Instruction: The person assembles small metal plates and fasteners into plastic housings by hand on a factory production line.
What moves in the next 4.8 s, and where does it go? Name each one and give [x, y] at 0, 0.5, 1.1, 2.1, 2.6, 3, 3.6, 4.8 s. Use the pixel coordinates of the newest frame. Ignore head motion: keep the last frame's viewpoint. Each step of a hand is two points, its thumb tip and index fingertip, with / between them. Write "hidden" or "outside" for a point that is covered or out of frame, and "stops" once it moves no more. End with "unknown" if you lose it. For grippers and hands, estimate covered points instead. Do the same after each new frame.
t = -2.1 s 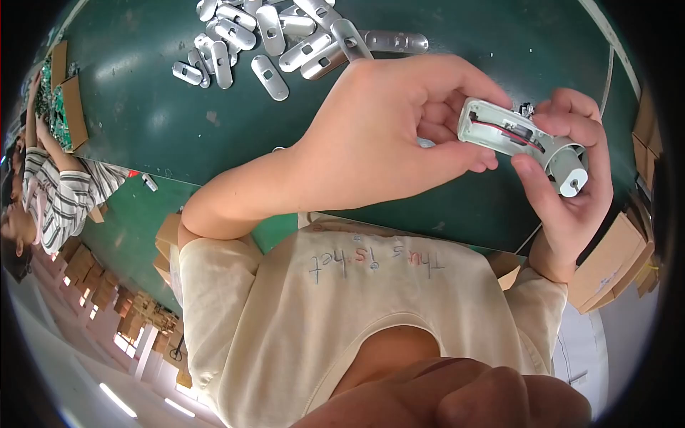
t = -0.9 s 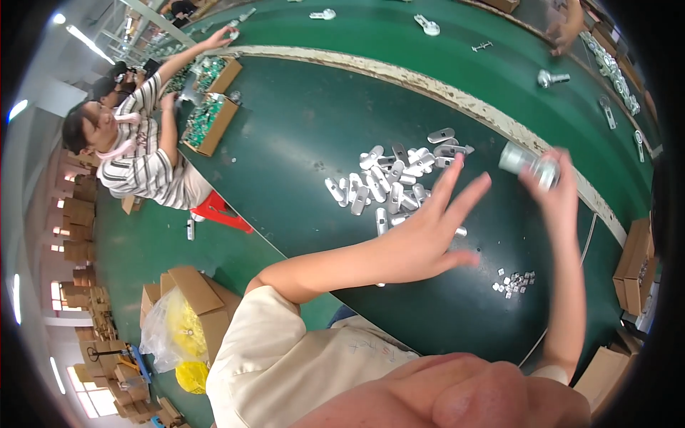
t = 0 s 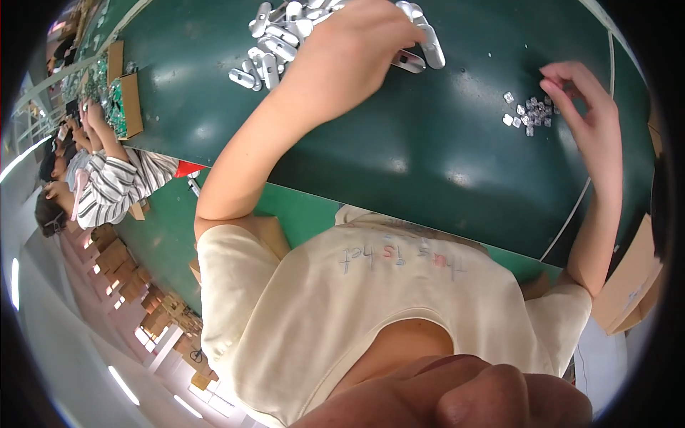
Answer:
oval silver plate: hidden [439, 38] [469, 78] [488, 81] [462, 89] [455, 37] [482, 84] [387, 79]
left hand: [391, 48]/[419, 35] [442, 39]/[451, 30] [456, 70]/[466, 62] [476, 93]/[482, 74] [466, 108]/[471, 82] [449, 55]/[443, 30] [485, 100]/[482, 76] [399, 88]/[384, 64]
right hand: [552, 85]/[551, 72] [502, 96]/[508, 88] [494, 88]/[495, 76] [504, 89]/[511, 65] [484, 98]/[484, 88] unknown

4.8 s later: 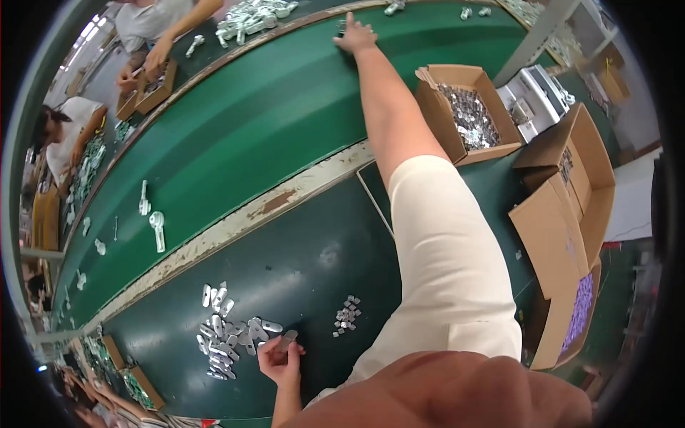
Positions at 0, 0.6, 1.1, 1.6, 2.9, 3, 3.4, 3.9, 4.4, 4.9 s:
pale green plastic housing: [342, 29] [366, 91] [407, 254] [344, 363] [315, 375] [321, 363] hidden hidden hidden hidden
oval silver plate: [285, 343] [282, 325] [295, 336] [304, 358] hidden hidden hidden hidden hidden hidden
oval silver plate: hidden hidden hidden hidden hidden hidden hidden [261, 313] [278, 337] [301, 366]
small square silver fastener: hidden hidden hidden hidden hidden hidden hidden hidden [335, 314] [304, 365]
left hand: [294, 342]/[278, 337] [289, 327]/[274, 319] [300, 344]/[289, 328] [305, 371]/[294, 349] [299, 378]/[284, 368] [300, 367]/[283, 355] [265, 331]/[250, 329] [268, 317]/[261, 314] [273, 344]/[275, 336] [303, 376]/[290, 359]
right hand: [332, 39]/[349, 16] [317, 137]/[307, 126] [398, 268]/[417, 216] [349, 377]/[344, 358] [322, 372]/[316, 357] [329, 364]/[326, 347] [250, 174]/[257, 166] [334, 308]/[329, 305] [332, 318]/[325, 313] [327, 366]/[311, 369]

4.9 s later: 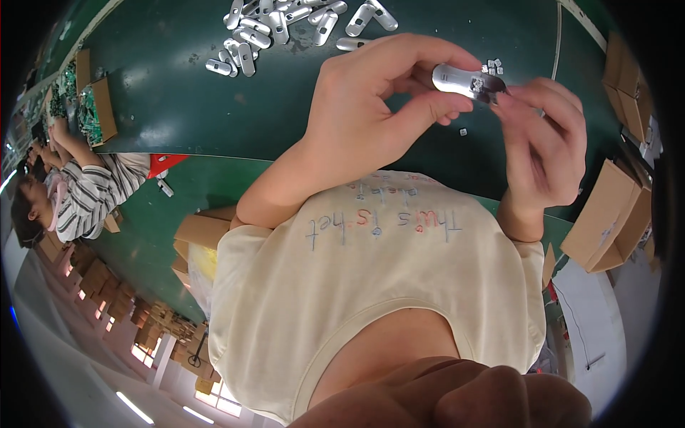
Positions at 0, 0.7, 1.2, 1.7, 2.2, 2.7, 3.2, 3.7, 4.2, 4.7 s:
oval silver plate: [469, 83] [447, 66] [424, 41] [431, 41] [417, 61] [406, 41] [402, 39] [394, 57] [396, 74] [406, 60]
small square silver fastener: [477, 85] [454, 68] hidden hidden hidden hidden hidden hidden hidden hidden
left hand: [453, 100]/[460, 62] [444, 83]/[455, 55] [429, 55]/[438, 33] [433, 51]/[437, 35] [420, 70]/[423, 49] [412, 50]/[414, 30] [405, 53]/[405, 33] [398, 67]/[397, 47] [400, 82]/[399, 64] [410, 71]/[413, 49]
right hand: [494, 112]/[511, 95] [482, 104]/[486, 88] [490, 143]/[509, 135] [460, 157]/[459, 154] [444, 122]/[440, 113] [460, 183]/[461, 179] unknown

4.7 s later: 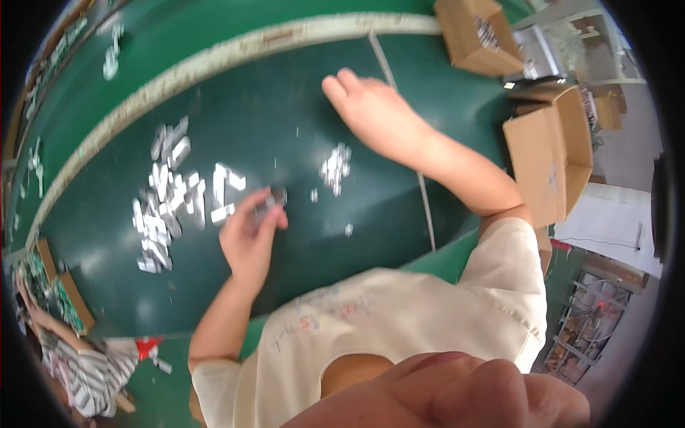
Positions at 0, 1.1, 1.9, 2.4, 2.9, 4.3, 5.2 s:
pale green plastic housing: hidden [327, 216] [323, 222] [282, 60] hidden hidden hidden
oval silver plate: [268, 205] [294, 221] hidden hidden hidden hidden hidden
oval silver plate: [219, 184] [219, 184] [219, 184] [218, 180] [217, 177] [307, 228] [269, 199]
left hand: [276, 212]/[268, 192] [308, 235]/[306, 209] [298, 229]/[293, 212] [231, 195]/[198, 188] [223, 176]/[217, 178] [305, 240]/[306, 215] [271, 211]/[270, 191]
right hand: [353, 103]/[343, 91] [339, 225]/[332, 196] [334, 233]/[327, 205] [261, 80]/[266, 61] [257, 70]/[263, 57] [332, 214]/[318, 216] [453, 200]/[450, 195]

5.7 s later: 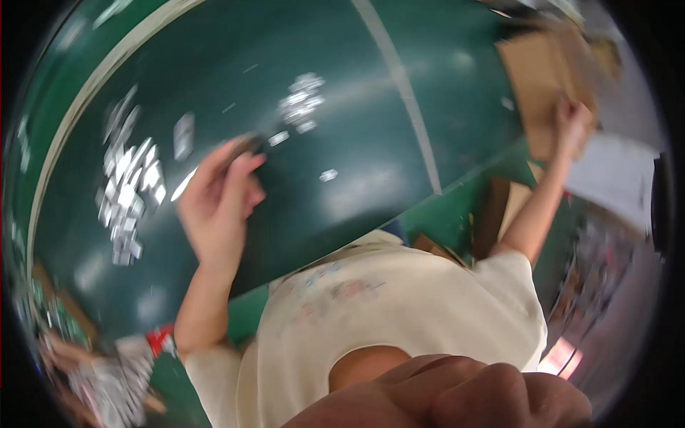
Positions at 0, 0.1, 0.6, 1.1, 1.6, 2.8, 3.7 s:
oval silver plate: [245, 149] [249, 143] [221, 142] [248, 147] [258, 148] [277, 149] [240, 137]
small square silver fastener: hidden hidden hidden [313, 76] [301, 135] [282, 142] [246, 132]
left hand: [242, 163]/[242, 138] [252, 155]/[247, 125] [232, 149]/[230, 118] [260, 160]/[254, 128] [266, 163]/[254, 125] [279, 167]/[264, 142] [251, 145]/[240, 123]
right hand: [563, 100]/[572, 105] [581, 117]/[588, 113] [339, 56]/[334, 47] [318, 76]/[319, 71] [314, 131]/[297, 113] [302, 133]/[293, 133] [271, 108]/[269, 74]

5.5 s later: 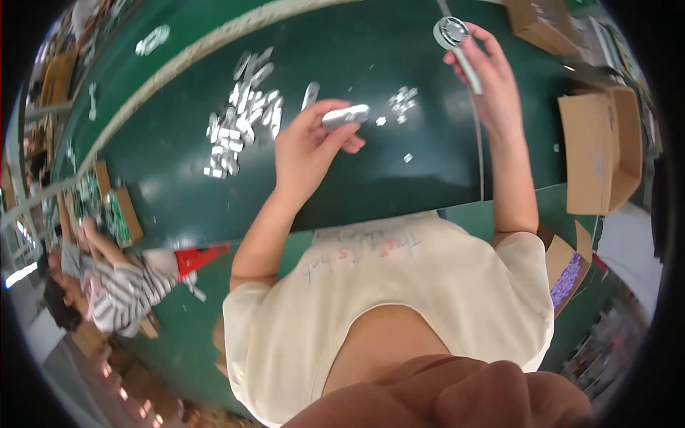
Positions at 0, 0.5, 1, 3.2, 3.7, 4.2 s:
pale green plastic housing: [458, 49] [405, 79] [402, 88] hidden hidden hidden
oval silver plate: [346, 116] [329, 117] [355, 114] hidden hidden hidden
oval silver plate: [310, 96] [310, 96] [310, 96] [310, 97] [318, 99] [333, 110]
small square silver fastener: [350, 116] [332, 115] [359, 114] hidden hidden hidden
left hand: [351, 126]/[347, 105] [334, 125]/[328, 107] [357, 128]/[351, 103] [311, 99]/[303, 99] [329, 102]/[319, 68] [333, 114]/[332, 104]
right hand: [463, 41]/[459, 25] [422, 72]/[414, 30] [405, 103]/[428, 47] outside [391, 122]/[387, 115] [384, 114]/[370, 90]

